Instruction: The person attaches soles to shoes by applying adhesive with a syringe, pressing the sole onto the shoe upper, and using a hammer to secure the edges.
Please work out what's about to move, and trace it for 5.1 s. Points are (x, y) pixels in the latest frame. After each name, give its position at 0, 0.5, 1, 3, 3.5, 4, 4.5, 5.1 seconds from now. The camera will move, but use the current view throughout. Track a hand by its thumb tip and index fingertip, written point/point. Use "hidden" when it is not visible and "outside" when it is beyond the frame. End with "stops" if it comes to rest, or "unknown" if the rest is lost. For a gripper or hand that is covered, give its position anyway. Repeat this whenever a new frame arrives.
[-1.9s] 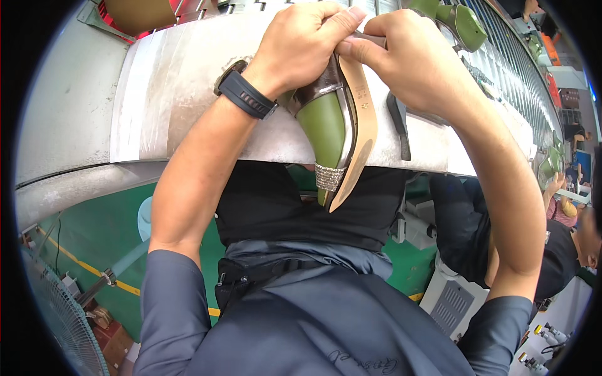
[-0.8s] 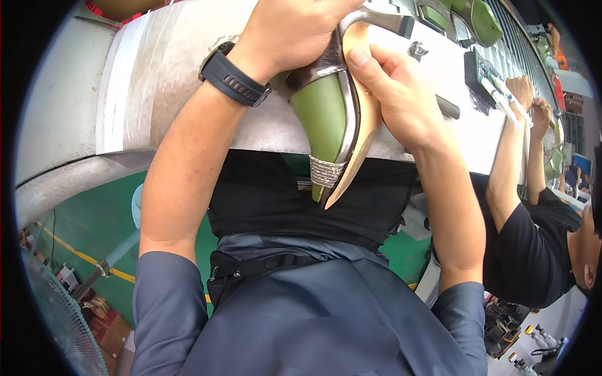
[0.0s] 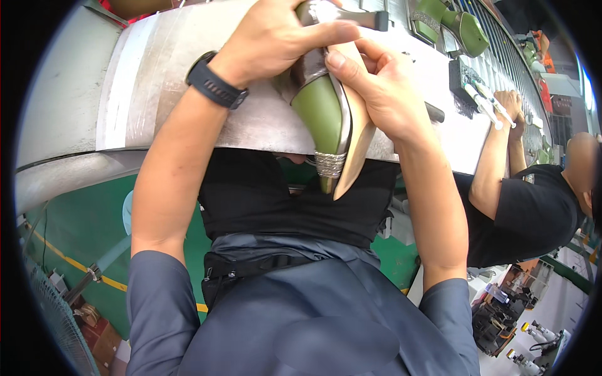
silver high-heeled sandal on green last: (331, 99) (281, 94) (280, 99) (307, 90) (311, 88) (308, 87) (315, 85) (327, 80)
black cobbler's hammer: (433, 112) (433, 112) (433, 112) hidden hidden hidden hidden (407, 99)
left hand: (354, 28)/(340, 11) (272, 138)/(238, 68) (284, 146)/(256, 85) (276, 133)/(303, 79) (283, 137)/(300, 76) (303, 116)/(306, 57) (304, 104)/(313, 58) (320, 106)/(327, 42)
right hand: (327, 57)/(326, 45) (303, 106)/(313, 45) (294, 125)/(292, 55) (319, 116)/(308, 58) (314, 114)/(306, 59) (342, 103)/(349, 48) (343, 96)/(341, 52) (412, 108)/(412, 81)

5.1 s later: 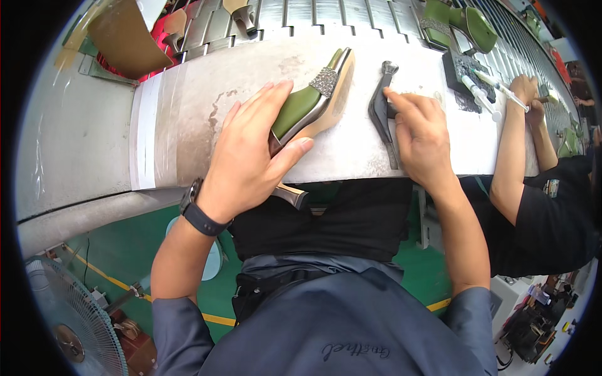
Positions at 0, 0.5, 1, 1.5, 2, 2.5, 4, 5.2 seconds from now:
silver high-heeled sandal on green last: (299, 113) (309, 111) (318, 118) (329, 112) (333, 110) (321, 111) stops
black cobbler's hammer: (384, 111) (406, 137) (397, 107) (397, 105) (392, 121) (330, 191) (397, 119) (397, 105)
left hand: (299, 138)/(289, 78) (316, 138)/(322, 61) (309, 151)/(324, 67) (309, 156)/(324, 71) (308, 153)/(323, 72) (315, 147)/(321, 61) (331, 131)/(322, 59) (326, 132)/(323, 60)
right hand: (402, 116)/(394, 88) (373, 129)/(379, 96) (369, 123)/(360, 89) (365, 123)/(362, 89) (359, 145)/(360, 103) (303, 184)/(321, 141) (362, 124)/(365, 91) (360, 112)/(356, 93)

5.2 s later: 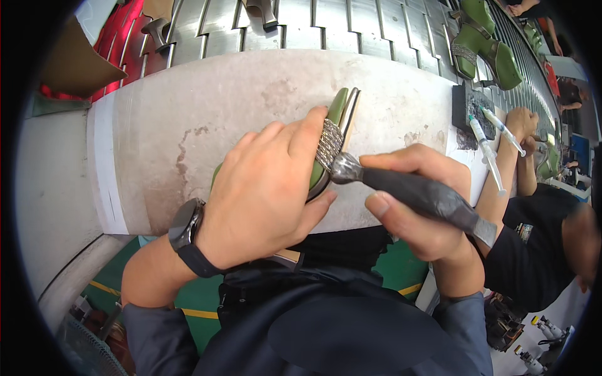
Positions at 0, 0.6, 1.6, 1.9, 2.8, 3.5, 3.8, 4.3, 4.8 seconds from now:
silver high-heeled sandal on green last: (320, 169) (271, 136) (245, 316) (242, 198) (239, 186) (234, 191) (237, 188) (240, 185) (244, 178)
black cobbler's hammer: (414, 193) (407, 137) outside (357, 245) (352, 257) (337, 310) (334, 328) (347, 282) (350, 268)
left hand: (321, 188)/(326, 102) (312, 166)/(276, 49) (335, 307)/(348, 352) (303, 243)/(243, 247) (289, 239)/(268, 236) (279, 236)/(269, 236) (278, 235)/(266, 230) (276, 240)/(268, 236) (281, 245)/(273, 239)
right hand: (371, 196)/(366, 162) (388, 125)/(371, 123) outside/(401, 343) (324, 245)/(316, 223) (318, 271)/(305, 227) (310, 299)/(291, 270) (304, 314)/(288, 288) (315, 286)/(306, 248) (317, 272)/(304, 236)

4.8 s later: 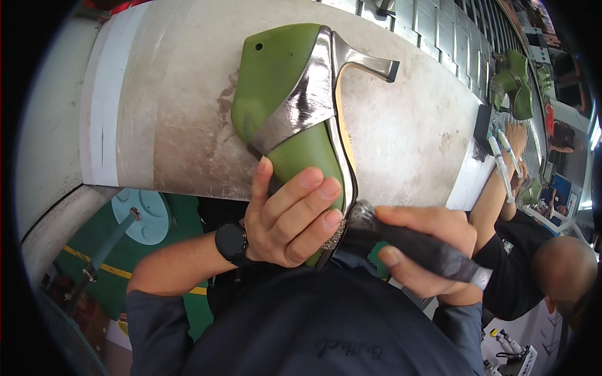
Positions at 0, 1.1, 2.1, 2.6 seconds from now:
silver high-heeled sandal on green last: (301, 136) (297, 138) (296, 137) (275, 128)
black cobbler's hammer: (421, 246) (427, 94) (425, 218) (416, 133)
left hand: (326, 219)/(334, 211) (330, 227)/(335, 222) (332, 200)/(324, 190) (285, 220)/(232, 159)
right hand: (379, 250)/(378, 211) (377, 114)/(359, 86) (379, 222)/(374, 186) (426, 156)/(437, 128)

